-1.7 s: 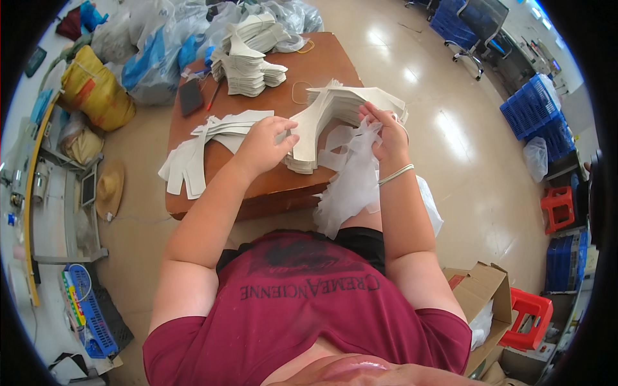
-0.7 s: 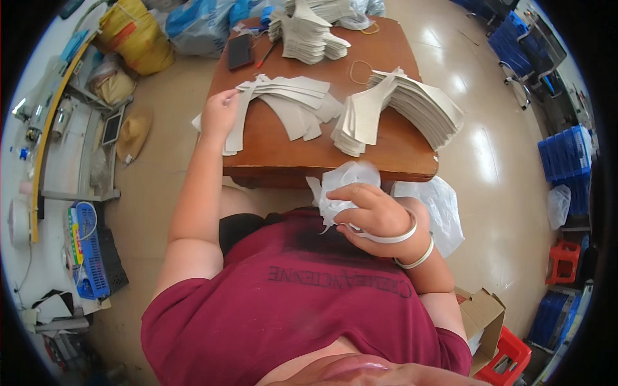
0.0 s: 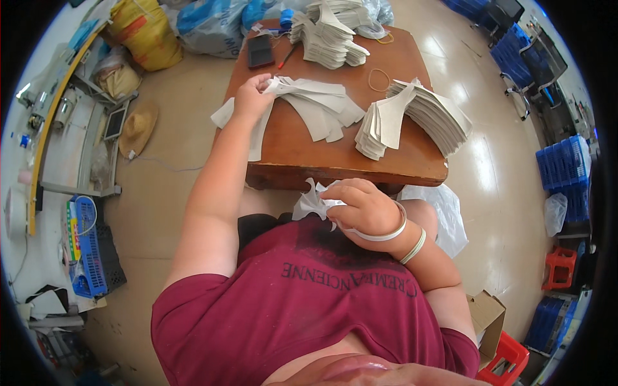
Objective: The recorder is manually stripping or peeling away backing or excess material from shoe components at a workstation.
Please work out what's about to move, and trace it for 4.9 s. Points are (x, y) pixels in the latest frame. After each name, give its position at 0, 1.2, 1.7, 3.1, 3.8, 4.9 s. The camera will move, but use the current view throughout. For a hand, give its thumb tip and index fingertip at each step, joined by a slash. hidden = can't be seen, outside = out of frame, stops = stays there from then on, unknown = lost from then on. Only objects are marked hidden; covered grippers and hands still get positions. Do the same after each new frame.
bunch of white peeled backing film: (315, 202) (315, 227) (334, 216) (335, 217) (337, 214) (328, 219)
cream Y-shaped shoe strap piece: (266, 104) (331, 201) (341, 197) (336, 196) (337, 198) (338, 188)
left hand: (274, 93)/(271, 78) (325, 203)/(327, 193) (328, 201)/(335, 193) (321, 202)/(334, 195) (324, 195)/(334, 189) (331, 192)/(334, 186)
right hand: (342, 219)/(333, 215) (338, 213)/(337, 212) (351, 210)/(345, 201) (343, 208)/(342, 197) (351, 201)/(360, 183) (346, 199)/(345, 189)

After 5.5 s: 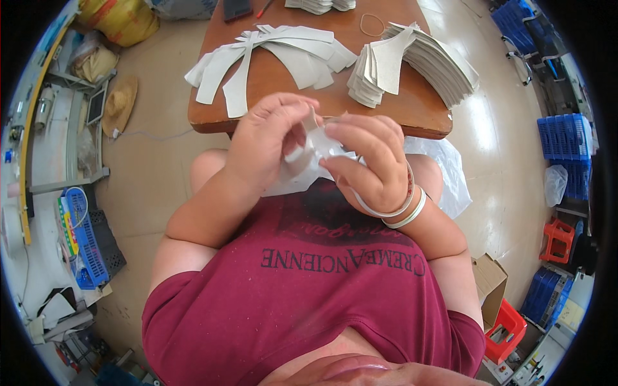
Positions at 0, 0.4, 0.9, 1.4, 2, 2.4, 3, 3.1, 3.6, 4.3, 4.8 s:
bunch of white peeled backing film: (305, 178) (320, 171) (372, 167) (369, 163) (435, 147) (423, 121) (415, 139) (415, 134) (332, 136) (308, 174) (330, 177)
cream Y-shaped shoe strap piece: (311, 130) (245, 97) (276, 86) (383, 71) (416, 44) (399, 31) (397, 44) stops
cream Y-shaped shoe strap piece: (242, 68) (242, 68) (242, 68) (242, 68) (242, 68) (242, 68) (242, 68) (242, 68) (245, 54) (321, 140) (340, 148)
left hand: (298, 100)/(311, 101) (189, 46)/(193, 42) (272, 5)/(277, 8) (407, 28)/(420, 43) (383, 47)/(390, 41) (395, 36)/(398, 27) (287, 23)/(286, 21) (246, 38)/(243, 36) (256, 52)/(236, 44) (307, 146)/(314, 129) (315, 154)/(334, 143)
right hand: (337, 162)/(338, 156) (383, 199)/(386, 197) (407, 179)/(428, 177) (389, 136)/(407, 142) (483, 103)/(491, 116) (469, 61)/(471, 64) (428, 136)/(440, 135) (393, 185)/(406, 177) (341, 186)/(337, 185) (340, 159)/(329, 154) (351, 164)/(342, 158)

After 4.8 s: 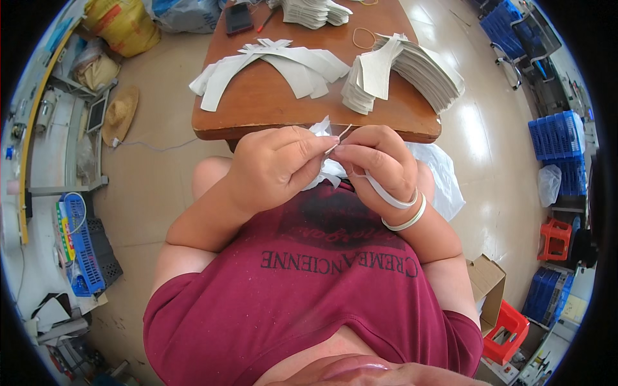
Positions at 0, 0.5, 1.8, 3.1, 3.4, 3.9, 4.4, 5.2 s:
bunch of white peeled backing film: (328, 170) (309, 142) (318, 131) (346, 168) (396, 169) (391, 189) (402, 171) (420, 131)
cream Y-shaped shoe strap piece: (337, 141) (326, 175) (318, 140) (245, 81) (244, 53) (404, 84) (396, 97) (393, 44)
left hand: (314, 151)/(331, 139) (304, 183)/(316, 176) (312, 147)/(317, 145) (182, 63)/(194, 64) (224, 35)/(244, 46) (373, 38)/(388, 61) (378, 57)/(376, 63) (383, 48)/(384, 42)
right hand: (347, 159)/(339, 150) (340, 181)/(336, 174) (329, 159)/(329, 147) (413, 195)/(418, 192) (473, 188)/(467, 185) (445, 174)/(422, 174) (443, 144)/(453, 151) (461, 68)/(464, 74)

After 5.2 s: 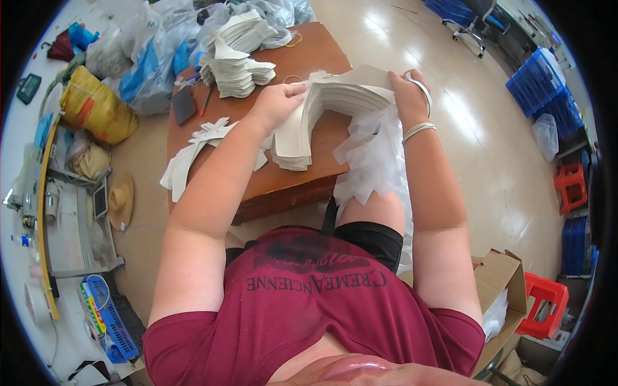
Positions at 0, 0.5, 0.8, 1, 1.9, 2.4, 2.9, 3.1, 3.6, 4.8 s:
bunch of white peeled backing film: (373, 159) (370, 155) (373, 158) (355, 177) (252, 227) (251, 236) (258, 252) (265, 252) (262, 255) (258, 253)
cream Y-shaped shoe strap piece: (311, 87) (309, 86) (308, 90) (303, 102) stops
cream Y-shaped shoe strap piece: (190, 154) (190, 154) (190, 154) (192, 154) (200, 149) (184, 153) (245, 228) (247, 235) (250, 233) (247, 226)
left hand: (303, 95)/(305, 87) (305, 96)/(306, 87) (300, 103)/(295, 89) (237, 114)/(237, 108) (198, 142)/(187, 145) (188, 145)/(187, 138) (249, 227)/(251, 217) (252, 230)/(252, 219) (253, 239)/(256, 230) (251, 224)/(255, 217)
right hand: (393, 74)/(400, 78) (393, 69)/(405, 66) (392, 82)/(402, 81) (358, 132)/(370, 133) (274, 243)/(274, 238) (275, 239)/(263, 240) (267, 228)/(251, 229) (268, 228)/(254, 227) (268, 230)/(253, 219) (263, 228)/(253, 221)

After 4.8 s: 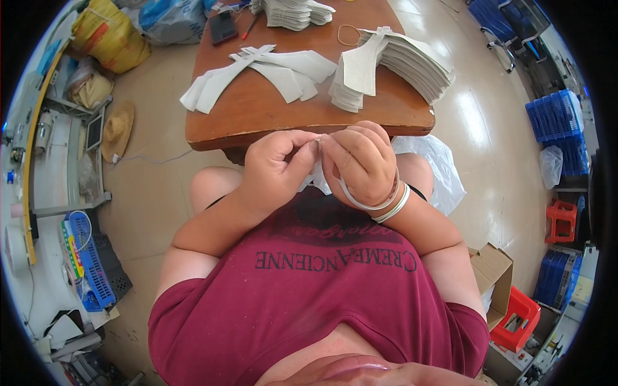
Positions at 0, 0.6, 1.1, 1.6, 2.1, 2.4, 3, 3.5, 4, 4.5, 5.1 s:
bunch of white peeled backing film: (318, 179) (309, 180) (310, 177) (313, 177) (305, 169) (308, 177) (339, 167) (393, 164) (380, 179) (398, 165) (411, 132)
cream Y-shaped shoe strap piece: (318, 144) (316, 134) (312, 131) (308, 142) (294, 123) (295, 135) (246, 112) (233, 92) (376, 129) (359, 114) (374, 34)
left hand: (313, 146)/(318, 139) (310, 139)/(320, 134) (307, 133)/(318, 134) (303, 139)/(315, 142) (277, 109)/(286, 111) (283, 116)/(293, 118) (206, 82)/(216, 80) (215, 96)/(235, 72) (387, 137)/(405, 124) (329, 104)/(346, 80) (359, 41)/(364, 35)
right hand: (327, 153)/(326, 139) (323, 155)/(320, 136) (324, 147)/(319, 129) (325, 151)/(320, 141) (332, 175)/(328, 165) (316, 160)/(317, 156) (368, 195)/(373, 191) (452, 177)/(451, 181) (390, 160)/(393, 160) (437, 148)/(449, 156) (449, 57)/(450, 66)

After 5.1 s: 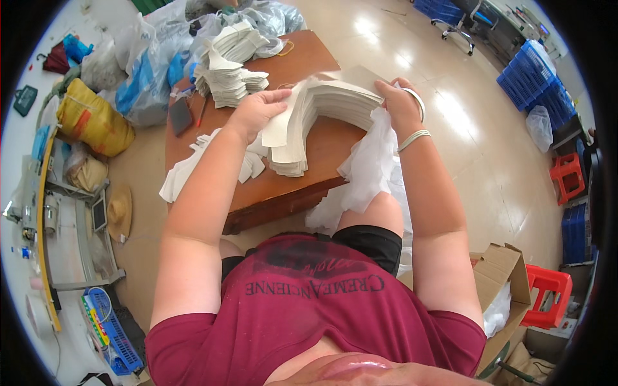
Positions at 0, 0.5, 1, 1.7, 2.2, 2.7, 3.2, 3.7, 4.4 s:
bunch of white peeled backing film: (364, 174) (361, 174) (293, 218) (278, 233) (273, 236) (262, 245) (265, 250) (265, 232) (262, 227)
cream Y-shaped shoe strap piece: (304, 89) (302, 99) (296, 111) stops
cream Y-shaped shoe strap piece: (190, 164) (190, 164) (190, 164) (195, 147) (194, 145) (221, 234) (241, 247) (255, 251) (254, 249)
left hand: (287, 104)/(293, 95) (281, 121)/(280, 107) (199, 150)/(197, 146) (206, 145)/(205, 136) (206, 141)/(206, 140) (241, 207)/(237, 192) (262, 237)/(261, 229) (265, 255)/(271, 242) (264, 242)/(264, 237)
right hand: (380, 82)/(385, 90) (387, 93)/(395, 100) (309, 258)/(313, 253) (293, 258)/(299, 253) (292, 261)/(295, 254) (288, 253)/(285, 250) (279, 244)/(268, 243) (288, 243)/(276, 236) (284, 247)/(273, 243)

